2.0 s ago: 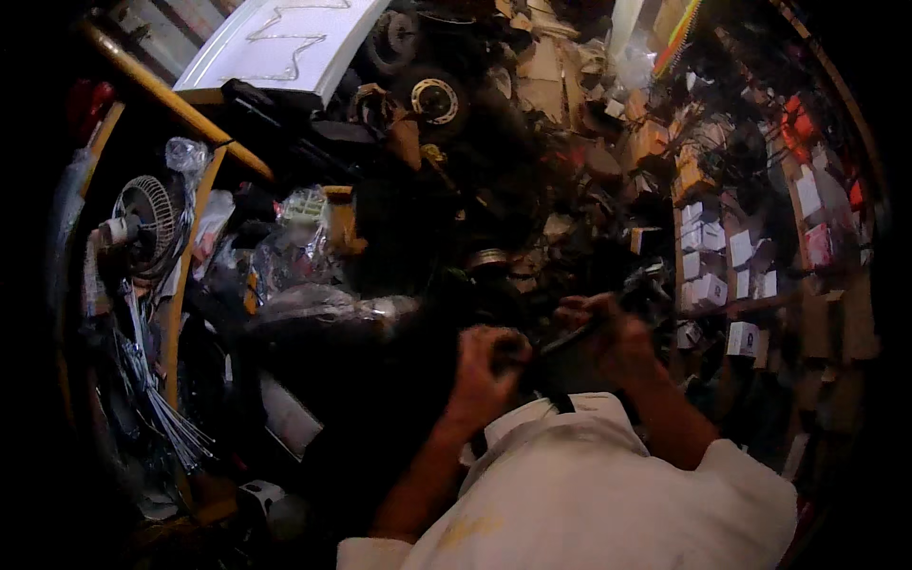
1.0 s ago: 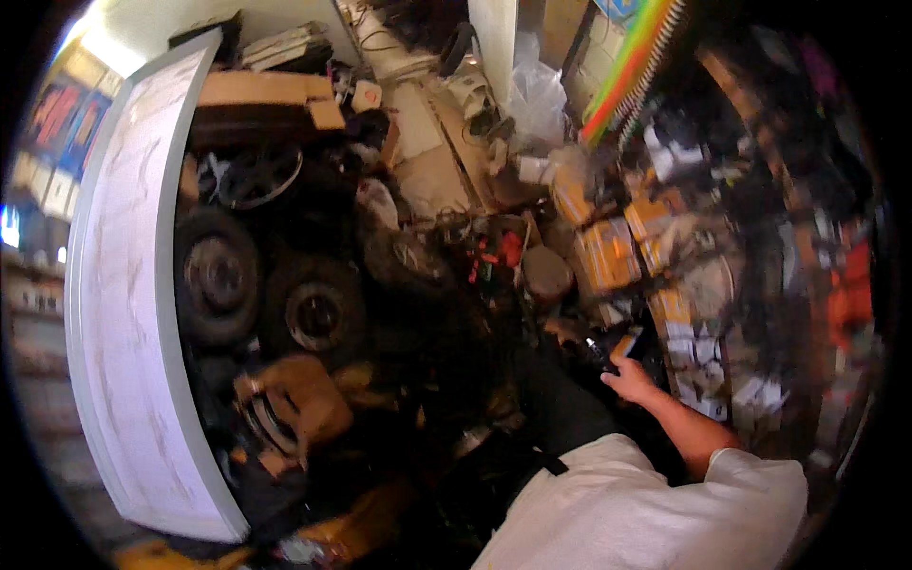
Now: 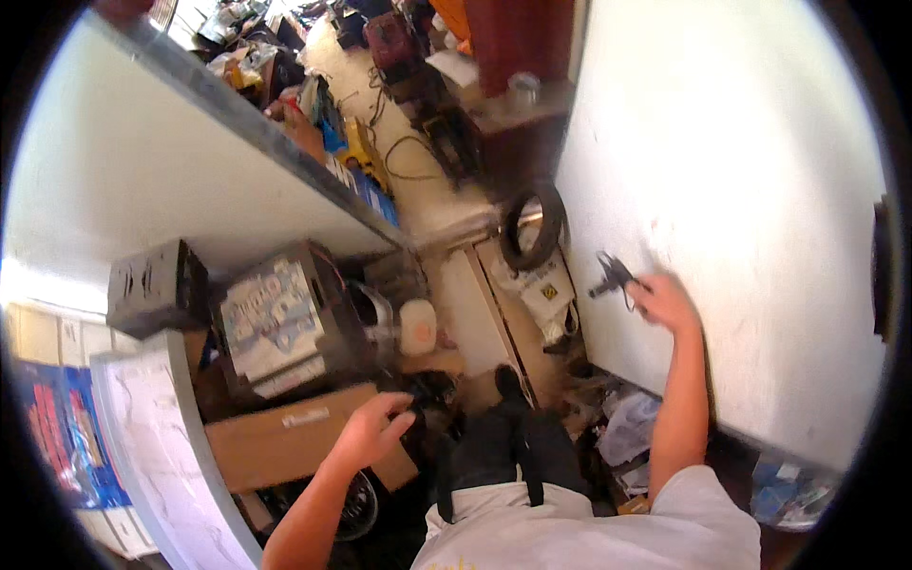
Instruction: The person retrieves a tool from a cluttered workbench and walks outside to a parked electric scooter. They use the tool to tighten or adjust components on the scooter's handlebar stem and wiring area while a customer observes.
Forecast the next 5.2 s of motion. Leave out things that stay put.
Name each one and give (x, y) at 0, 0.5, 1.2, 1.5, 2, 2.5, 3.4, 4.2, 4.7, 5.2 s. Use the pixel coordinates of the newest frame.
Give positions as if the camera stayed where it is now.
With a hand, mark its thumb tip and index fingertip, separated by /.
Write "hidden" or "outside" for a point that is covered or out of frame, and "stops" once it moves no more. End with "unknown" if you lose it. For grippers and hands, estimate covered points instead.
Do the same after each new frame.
black brake lever with cable: (614, 276) (452, 105) (336, 16) (310, 8) outside outside outside outside outside outside
left hand: (412, 419)/(408, 400) (440, 85)/(449, 104) (327, 21)/(329, 25) (304, 9)/(303, 15) outside outside outside outside outside outside
right hand: (632, 287)/(638, 301) (450, 111)/(456, 114) (342, 8)/(348, 14) (317, 1)/(320, 6) outside outside outside outside outside outside

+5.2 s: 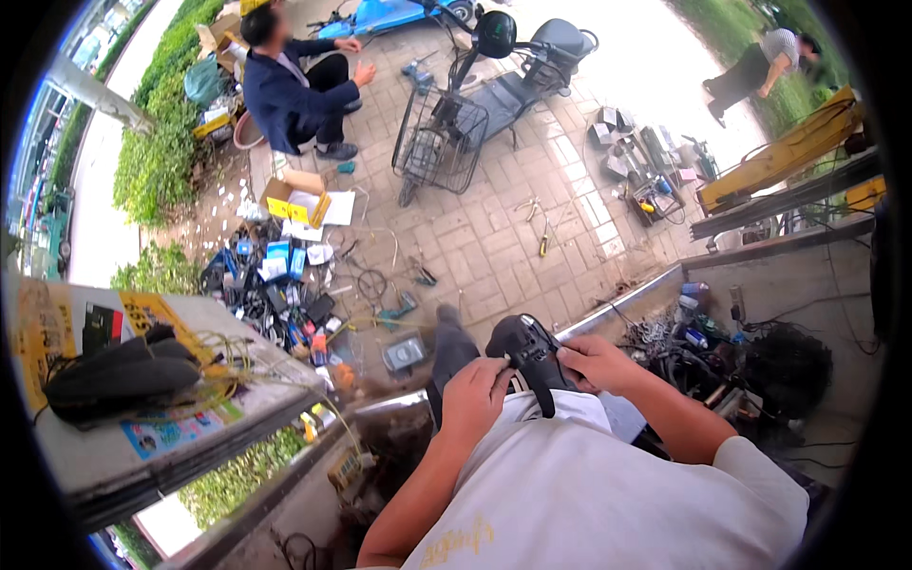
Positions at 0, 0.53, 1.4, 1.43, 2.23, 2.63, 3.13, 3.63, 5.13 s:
black brake lever with cable: (532, 349) (461, 181) (411, 154) (399, 158) (361, 246) (362, 248) (357, 254) (386, 175) (577, 50)
metal hex key wrench: hidden hidden hidden hidden outside outside hidden hidden (629, 57)
left hand: (506, 370)/(503, 363) (441, 198)/(437, 195) (372, 307)/(368, 312) (370, 337)/(368, 341) outside/(469, 565) (492, 551)/(490, 547) outside (389, 406)/(385, 413) (582, 53)/(578, 61)
right hand: (558, 353)/(565, 372) (480, 185)/(485, 203) (421, 151)/(430, 159) (413, 154)/(422, 162) (372, 232)/(380, 238) (373, 233)/(381, 240) (371, 240)/(382, 248) (403, 169)/(402, 189) (621, 60)/(613, 60)

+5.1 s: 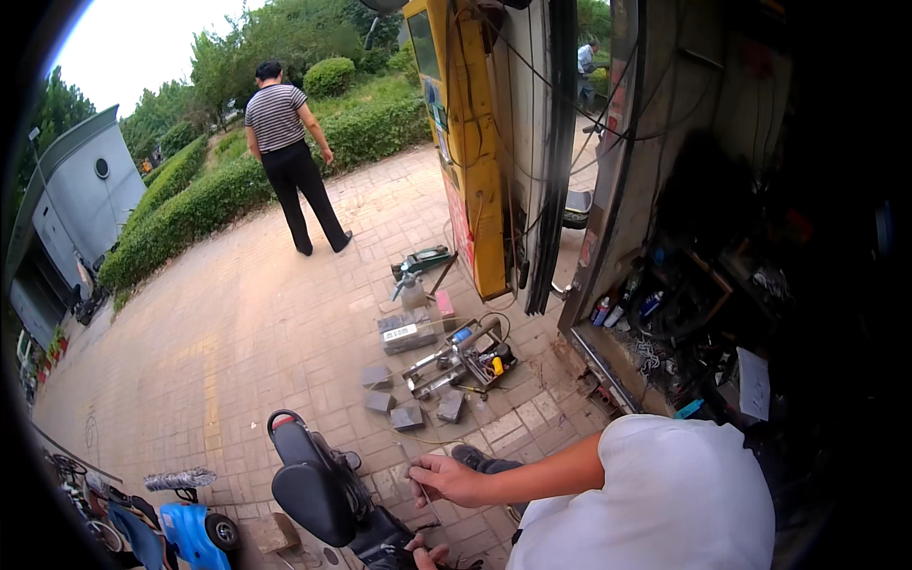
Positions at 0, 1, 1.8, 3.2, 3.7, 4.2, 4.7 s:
black brake lever with cable: (409, 553) (336, 459) (299, 467) (322, 481) (332, 472) (290, 473) (321, 464)
metal hex key wrench: (415, 475) (338, 413) (315, 437) (296, 346) (300, 359) (307, 422) (316, 410)
left hand: (421, 552)/(426, 548) (313, 470)/(320, 458) (296, 471)/(280, 454) (360, 481)/(279, 471) (344, 471)/(332, 456) (292, 481)/(283, 463) (331, 477)/(309, 454)
right hand: (410, 477)/(404, 486) (356, 435)/(362, 438) (332, 446)/(323, 446) (302, 351)/(295, 360) (282, 405)/(293, 418) (345, 442)/(314, 434) (319, 426)/(320, 432)

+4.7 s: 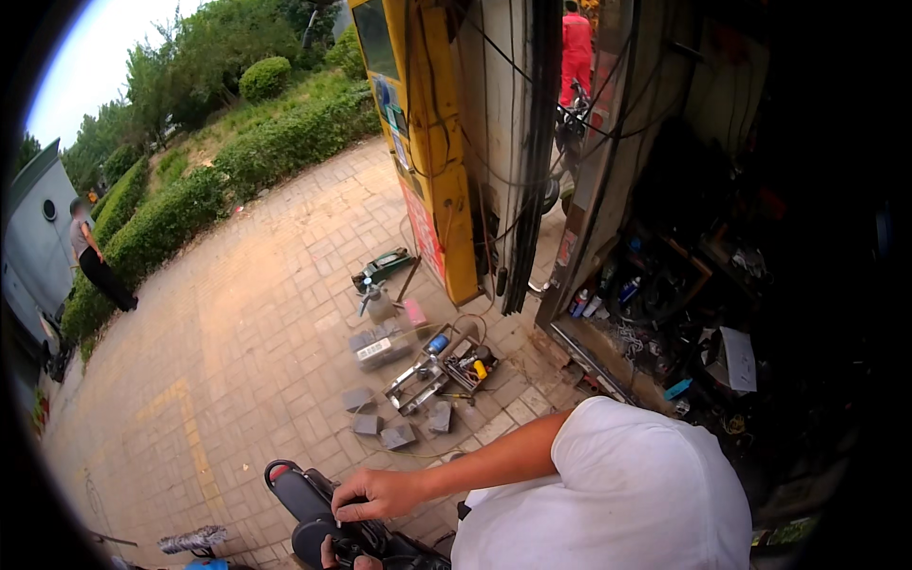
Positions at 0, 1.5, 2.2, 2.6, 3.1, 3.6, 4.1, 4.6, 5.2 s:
black brake lever with cable: (351, 546) (354, 542) (374, 558) (391, 536) (417, 510) (467, 553) (481, 561) (480, 545) outside
metal hex key wrench: (339, 514) (348, 513) (377, 534) (382, 504) (398, 484) (445, 526) (462, 533) (455, 518) (479, 551)
left hand: (366, 557)/(334, 538) (362, 540)/(329, 531) (389, 559)/(371, 532) (412, 534)/(366, 520) (434, 512)/(392, 495) (480, 545)/(443, 538) (497, 554)/(454, 547) (495, 538)/(451, 535) (527, 558)/outside
right hand: (342, 521)/(343, 522) (342, 518)/(361, 522) (396, 535)/(391, 530) (379, 519)/(388, 517) (400, 497)/(407, 499) (451, 536)/(452, 535) (470, 544)/(474, 543) (464, 532)/(470, 531) (489, 561)/(492, 560)

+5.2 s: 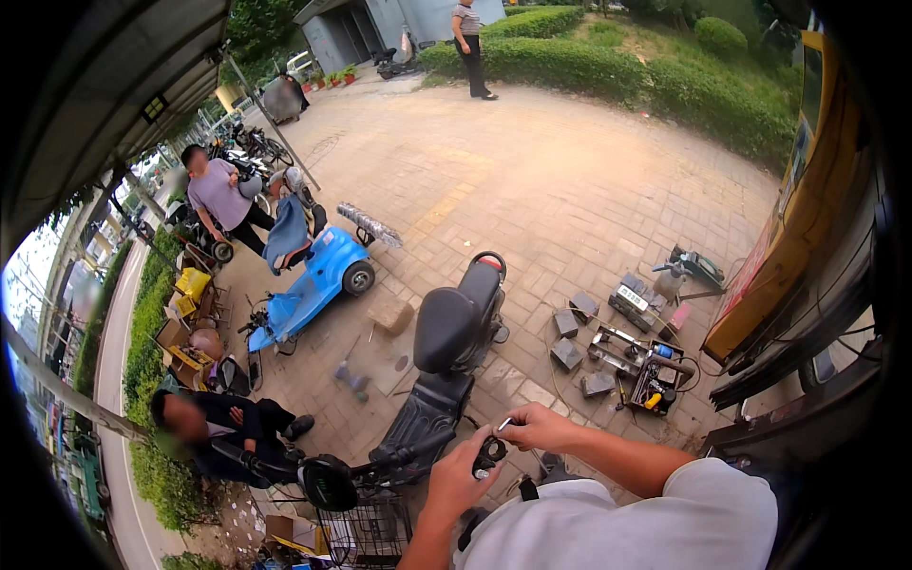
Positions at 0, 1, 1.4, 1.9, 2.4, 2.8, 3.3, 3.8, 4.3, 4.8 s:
black brake lever with cable: (487, 455) (415, 470) (427, 466) (429, 462) (407, 451) stops
metal hex key wrench: (504, 423) (429, 439) (444, 434) (444, 429) (440, 441) stops
left hand: (502, 466)/(485, 429) (431, 482)/(414, 451) (443, 478)/(424, 443) (444, 473)/(429, 441) (428, 460)/(408, 431) (429, 467)/(412, 437) (431, 466)/(414, 435) (436, 468)/(416, 437) (432, 467)/(413, 435) (429, 465)/(411, 433)
right hand: (496, 434)/(494, 439) (419, 452)/(426, 455) (432, 446)/(438, 451) (437, 443)/(439, 446) (428, 452)/(439, 454) (430, 452)/(437, 453) (433, 453)/(439, 455) (437, 450)/(447, 455) (433, 452)/(441, 454) (432, 453)/(439, 451)

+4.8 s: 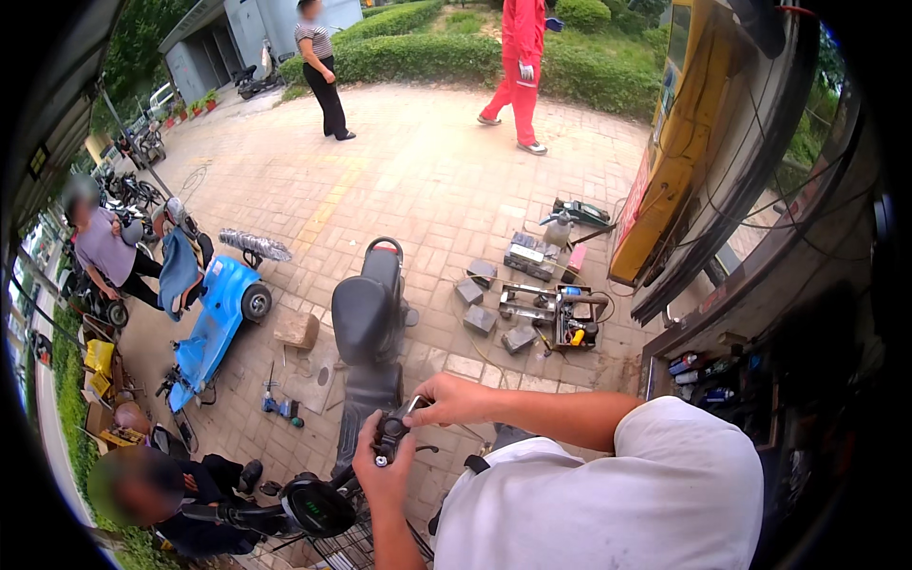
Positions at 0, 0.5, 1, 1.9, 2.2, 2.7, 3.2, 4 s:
right hand: (409, 424)/(414, 422) (404, 421)/(408, 422) (397, 418)/(402, 418) (391, 415)/(395, 415) (392, 418)/(393, 415) stops

